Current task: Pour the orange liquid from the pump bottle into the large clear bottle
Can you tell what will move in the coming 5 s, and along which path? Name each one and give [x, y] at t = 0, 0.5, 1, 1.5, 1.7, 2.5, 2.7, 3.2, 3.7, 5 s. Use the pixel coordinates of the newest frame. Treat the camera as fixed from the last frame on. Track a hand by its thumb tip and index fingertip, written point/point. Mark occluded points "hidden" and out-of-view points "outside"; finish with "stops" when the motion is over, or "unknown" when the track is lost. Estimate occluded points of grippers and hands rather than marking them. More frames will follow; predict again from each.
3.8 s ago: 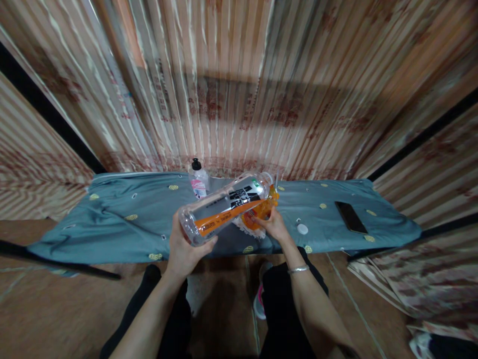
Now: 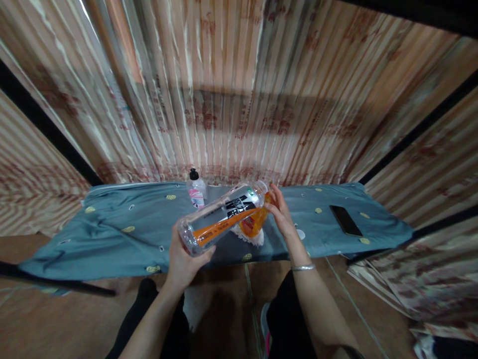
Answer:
right hand: [263, 202]/[268, 184] [249, 218]/[258, 205] stops

